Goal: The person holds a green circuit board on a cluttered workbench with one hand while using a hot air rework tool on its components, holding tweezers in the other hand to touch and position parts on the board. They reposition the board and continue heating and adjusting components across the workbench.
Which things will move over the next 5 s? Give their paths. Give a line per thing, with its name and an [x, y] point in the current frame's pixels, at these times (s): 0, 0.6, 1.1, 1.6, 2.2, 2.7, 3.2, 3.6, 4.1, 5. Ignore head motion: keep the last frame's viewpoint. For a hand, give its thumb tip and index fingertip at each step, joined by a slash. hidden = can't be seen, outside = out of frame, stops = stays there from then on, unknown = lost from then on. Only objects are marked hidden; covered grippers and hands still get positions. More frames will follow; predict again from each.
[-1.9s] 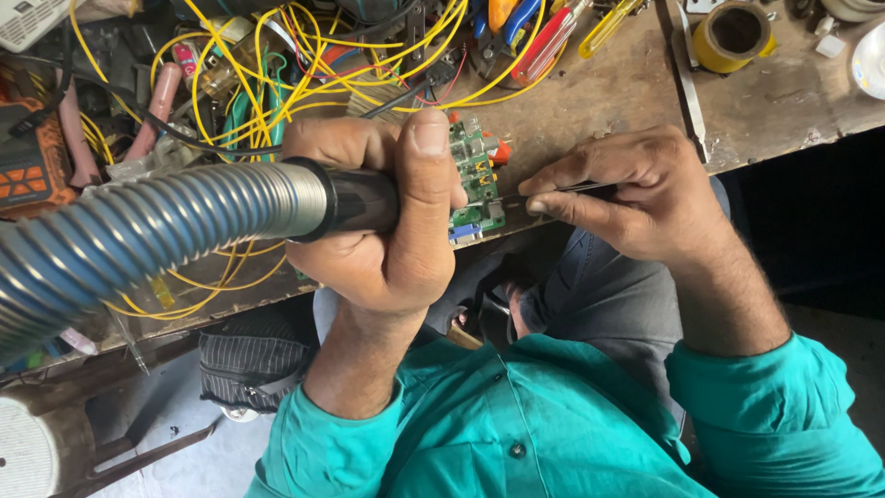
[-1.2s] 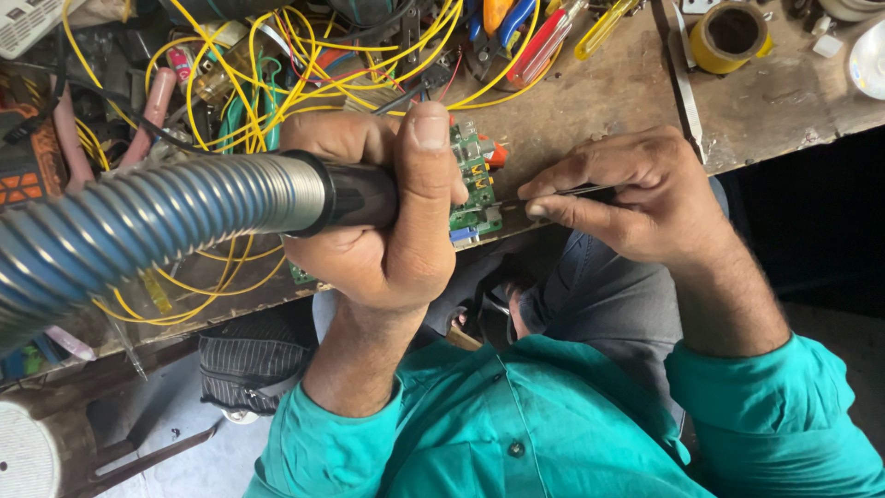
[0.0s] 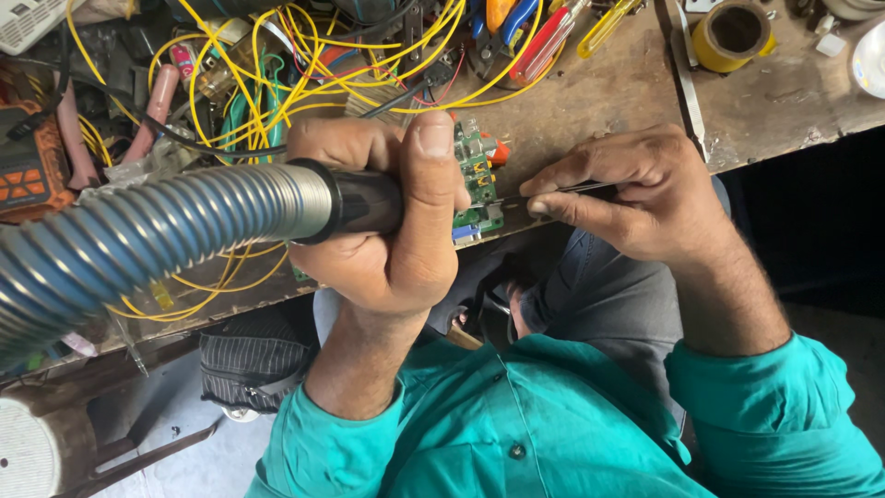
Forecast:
hot air rework gun with black handle and blue hose: [353, 201] [339, 190] [350, 186] [363, 197] [364, 209] [367, 196] [380, 188] [389, 186] [391, 199] [375, 197]
left hand: [434, 128]/[403, 165] [424, 113]/[390, 155] [436, 112]/[401, 151] [444, 126]/[415, 161] [438, 137]/[407, 164] [437, 130]/[409, 166] [447, 119]/[418, 158] [457, 119]/[431, 157] [455, 130]/[428, 165] [443, 130]/[412, 165]

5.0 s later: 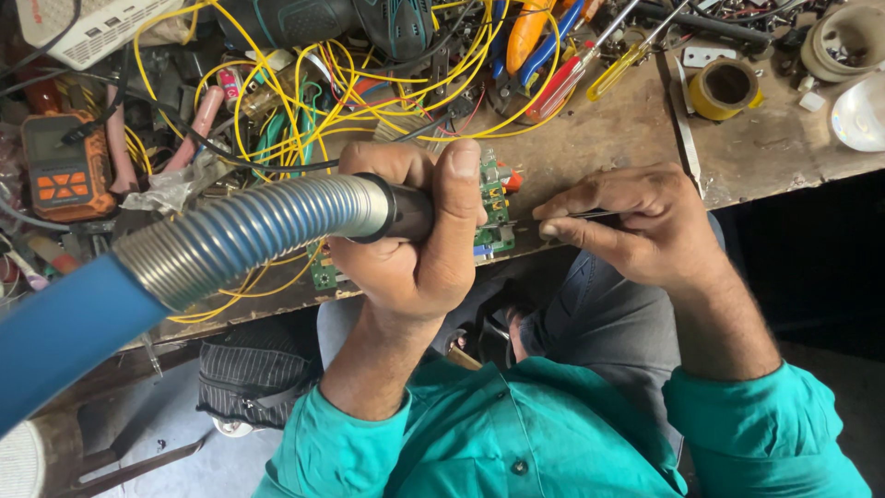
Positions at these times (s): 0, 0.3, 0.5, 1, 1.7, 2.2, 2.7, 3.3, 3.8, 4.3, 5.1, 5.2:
hot air rework gun with black handle and blue hose: [402, 210] [403, 206] [401, 204] [407, 205] [406, 206] [404, 208] [353, 213] [244, 220] [303, 219] [276, 258] [313, 235] [318, 233]
metal tweezers: [590, 214] [592, 215] [590, 214] [591, 214] [589, 214] [590, 213] [586, 214] [629, 188] [647, 191] [604, 190] [577, 201] [573, 203]
left hand: [469, 153]/[438, 183] [468, 149]/[438, 181] [470, 146]/[442, 181] [473, 149]/[444, 183] [472, 148]/[447, 181] [470, 153]/[445, 185] [441, 149]/[406, 175] [364, 239]/[324, 163] [404, 232]/[359, 184] [368, 247]/[342, 215] [399, 225]/[363, 193] [407, 227]/[377, 198]
right hand: [554, 230]/[551, 214] [554, 230]/[550, 213] [552, 230]/[549, 214] [550, 229]/[547, 213] [551, 230]/[548, 214] [549, 229]/[546, 214] [566, 233]/[563, 207] [628, 208]/[634, 187] [644, 201]/[634, 193] [583, 207]/[584, 188] [550, 221]/[548, 207] [546, 221]/[547, 209]

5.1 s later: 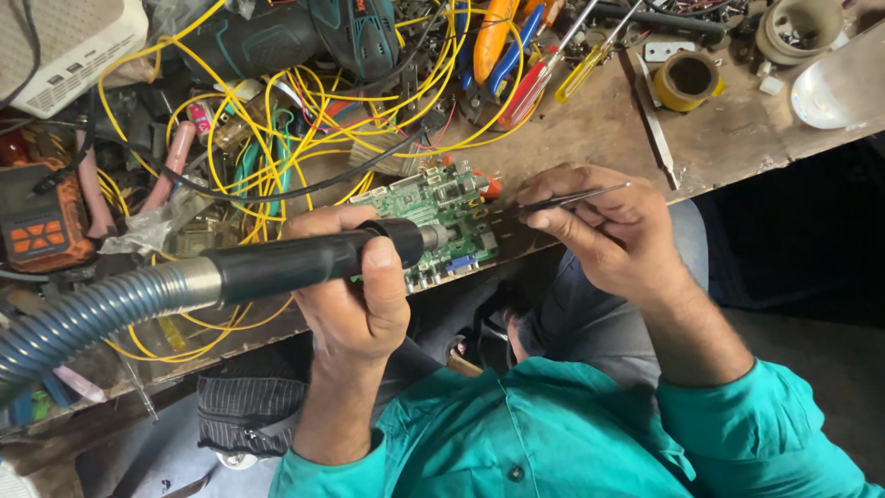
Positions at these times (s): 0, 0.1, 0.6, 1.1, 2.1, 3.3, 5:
hot air rework gun with black handle and blue hose: [301, 261] [307, 259] [273, 263] [272, 258] [268, 254] [340, 251] [344, 242]
metal tweezers: [560, 201] [556, 202] [511, 210] [509, 209] [503, 210] [544, 209] hidden
left hand: [387, 243]/[348, 214] [396, 243]/[362, 217] [358, 251]/[330, 231] [350, 253]/[321, 236] [355, 241]/[318, 214] [424, 234]/[395, 220] [411, 234]/[386, 216]
right hand: [535, 222]/[533, 209] [532, 223]/[531, 211] [496, 227]/[492, 209] [494, 229]/[490, 211] [494, 230]/[489, 214] [523, 230]/[520, 215] unknown

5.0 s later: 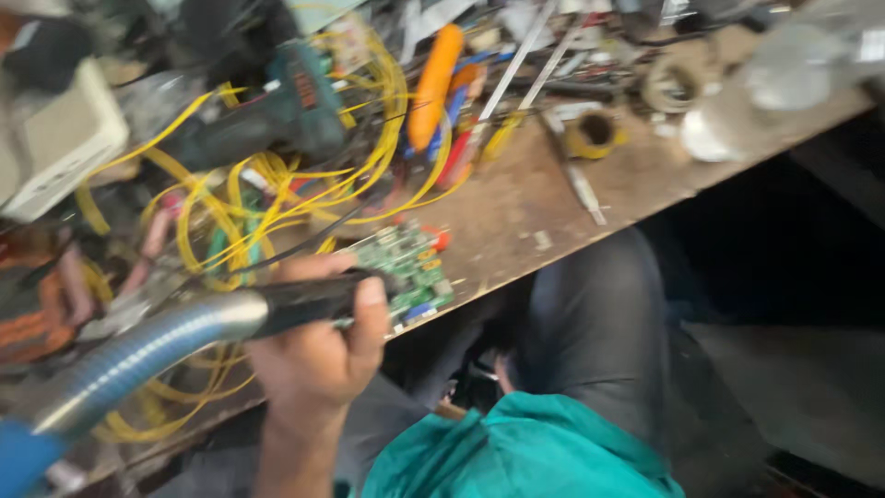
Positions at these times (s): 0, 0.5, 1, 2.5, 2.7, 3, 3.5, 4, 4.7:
hot air rework gun with black handle and blue hose: [311, 302] [329, 297] [335, 308] [346, 303] [346, 297] [340, 296] [332, 301] stops
metal tweezers: hidden hidden hidden [512, 230] [509, 240] [505, 246] [496, 250] stops
left hand: [374, 287]/[350, 273] [391, 281]/[364, 276] [398, 286]/[366, 268] [410, 283]/[379, 272] [411, 276]/[382, 273] [404, 275]/[376, 268] [401, 279]/[377, 276] stops

